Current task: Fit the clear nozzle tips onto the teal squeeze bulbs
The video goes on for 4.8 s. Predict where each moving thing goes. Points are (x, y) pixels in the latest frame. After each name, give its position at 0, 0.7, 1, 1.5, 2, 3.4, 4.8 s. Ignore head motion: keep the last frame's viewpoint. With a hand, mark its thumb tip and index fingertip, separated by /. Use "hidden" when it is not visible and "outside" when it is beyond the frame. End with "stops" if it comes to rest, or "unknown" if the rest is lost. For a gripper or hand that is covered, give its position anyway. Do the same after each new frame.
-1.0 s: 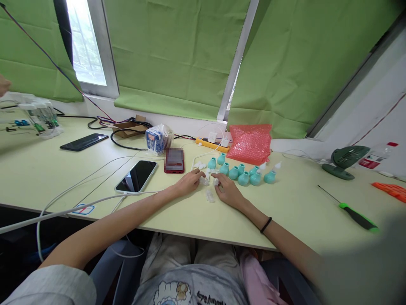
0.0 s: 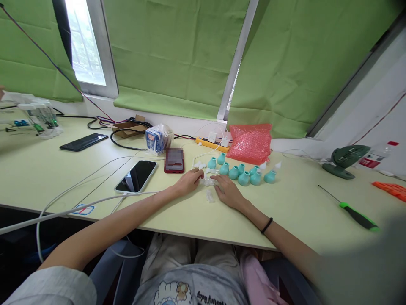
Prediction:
clear plastic nozzle base: (209, 196) (210, 194) (213, 188) (212, 187) (212, 189) (211, 185) (211, 184)
left hand: (196, 180)/(203, 179) (201, 181)/(206, 180) (203, 183)/(206, 182) (206, 184)/(207, 184) (205, 190)/(206, 189) (209, 184)/(208, 185) (208, 183)/(209, 184)
right hand: (217, 186)/(210, 178) (209, 201)/(206, 187) (211, 191)/(209, 184) (212, 188)/(208, 185) (212, 192)/(207, 186) (213, 187)/(210, 184) (212, 186)/(210, 184)

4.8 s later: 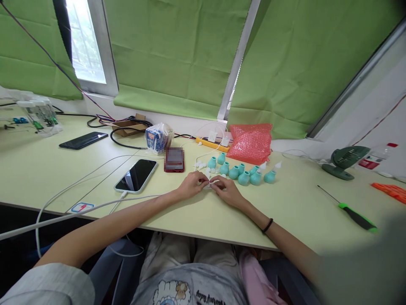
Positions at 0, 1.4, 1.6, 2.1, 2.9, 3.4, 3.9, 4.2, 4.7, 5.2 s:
teal squeeze bulb: (233, 173) (233, 173) (233, 173) (233, 173) (233, 173) (233, 173) (233, 172) (234, 173) (218, 188) (221, 188)
clear plastic nozzle base: (211, 184) (212, 183) (212, 184) (210, 185) (209, 186) (207, 183) (205, 182) (204, 178) (206, 171) (214, 183)
left hand: (208, 182)/(208, 183) (210, 187)/(211, 180) (210, 188)/(212, 180) (210, 190)/(211, 183) (209, 192)/(211, 184) (208, 188)/(211, 181) (207, 186)/(210, 179) (208, 182)/(210, 176) (209, 176)/(208, 167) (213, 181)/(211, 179)
right hand: (212, 186)/(210, 184) (213, 189)/(211, 180) (213, 189)/(211, 181) (214, 191)/(211, 184) (213, 192)/(211, 186) (225, 176)/(224, 169) (233, 175)/(229, 168) (228, 174)/(228, 166) (212, 192)/(212, 177) (214, 190)/(215, 186)

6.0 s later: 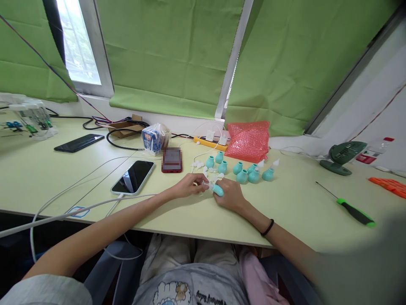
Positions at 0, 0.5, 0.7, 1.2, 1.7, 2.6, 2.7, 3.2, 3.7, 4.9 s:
teal squeeze bulb: (218, 191) (219, 192) (219, 193) (221, 196) (222, 196) (223, 195) (222, 193) (224, 185) (223, 185) (219, 188)
clear plastic nozzle base: (211, 186) (211, 190) (212, 192) hidden hidden hidden (215, 193) (217, 181) (216, 181) (214, 183)
left hand: (209, 187)/(208, 186) (208, 192)/(209, 189) (207, 194)/(210, 193) (209, 200)/(212, 200) (209, 200)/(212, 200) (210, 200)/(212, 201) (210, 196)/(213, 196) (198, 176)/(201, 169) (194, 180)/(192, 177) (200, 174)/(203, 171)
right hand: (217, 191)/(217, 190) (217, 195)/(218, 195) (217, 197)/(220, 198) (219, 203)/(225, 201) (218, 204)/(224, 201) (220, 205)/(222, 205) (218, 203)/(220, 203) (215, 187)/(219, 191) (213, 189)/(217, 193) (211, 189)/(217, 193)

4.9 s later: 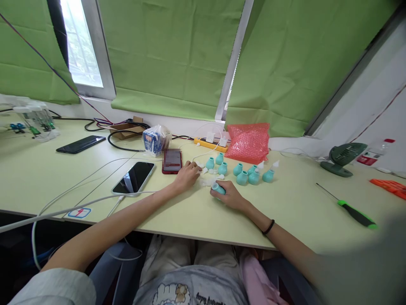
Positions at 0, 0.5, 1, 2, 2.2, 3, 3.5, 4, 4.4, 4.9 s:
teal squeeze bulb: (219, 189) (220, 187) (220, 195) (221, 199) (223, 199) (221, 188) (220, 189) (224, 182) (231, 175) (230, 176)
clear plastic nozzle base: (214, 185) (214, 182) (212, 185) (211, 189) (212, 190) (214, 181) (212, 184) (222, 175) (235, 167) (235, 167)
translucent nozzle tip: (199, 170) (205, 175) (207, 180) (207, 184) (208, 185) (209, 179) (207, 182) (220, 170) (237, 162) (237, 162)
left hand: (200, 175)/(204, 172) (207, 176)/(207, 175) (205, 180)/(207, 177) (206, 184)/(208, 182) (206, 185)/(208, 183) (208, 180)/(210, 179) (207, 184)/(208, 182) (207, 178)/(209, 175) (203, 187)/(211, 181) (204, 187)/(207, 182)
right hand: (212, 190)/(217, 194) (212, 187)/(215, 189) (211, 188)/(214, 196) (210, 189)/(211, 196) (211, 188)/(212, 197) (212, 185)/(213, 182) (209, 188)/(211, 188) (218, 178)/(219, 173) (232, 168)/(234, 163) (232, 168)/(240, 156)

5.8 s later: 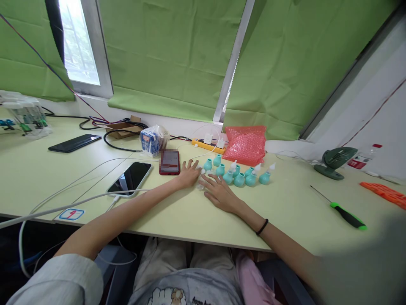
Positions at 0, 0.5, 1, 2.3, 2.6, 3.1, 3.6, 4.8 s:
clear plastic nozzle base: (200, 186) (211, 185) (208, 195) (209, 191) (209, 191) (209, 190) stops
left hand: (196, 175)/(203, 170) (201, 173)/(201, 169) (205, 188)/(207, 184) (204, 194)/(210, 188) (205, 191)/(206, 189) (204, 191)/(208, 188) (201, 193)/(207, 191) (209, 193)/(208, 195)
right hand: (208, 192)/(200, 182) (210, 188)/(206, 182) (204, 197)/(206, 193) (205, 195)/(208, 188) (205, 195)/(208, 189) (205, 195)/(209, 188) (206, 192)/(210, 189) (207, 194)/(206, 187)

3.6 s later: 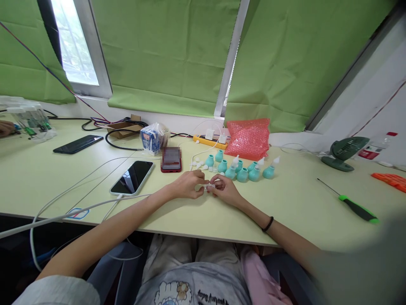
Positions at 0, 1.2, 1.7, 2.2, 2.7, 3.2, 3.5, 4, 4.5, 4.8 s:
teal squeeze bulb: (242, 175) (242, 175) (242, 175) (242, 175) (242, 175) (242, 175) (242, 176) (222, 193) (222, 180) (223, 182)
clear plastic nozzle base: (210, 186) (208, 185) (209, 183) (209, 184) (206, 181) (205, 180) (204, 178) (206, 178) stops
left hand: (203, 189)/(209, 187) (211, 189)/(210, 191) (211, 190)/(211, 188) (211, 187)/(210, 189) (208, 184)/(209, 187) (206, 186)/(209, 181) (206, 178)/(201, 187) (209, 178)/(208, 178) stops
right hand: (208, 188)/(212, 185) (209, 190)/(208, 183) (212, 187)/(210, 178) (210, 188)/(208, 180) (255, 159)/(253, 157) (244, 174)/(247, 172) (243, 177)/(247, 175) (224, 190)/(223, 184) (219, 181)/(220, 177) (216, 185)/(219, 177)

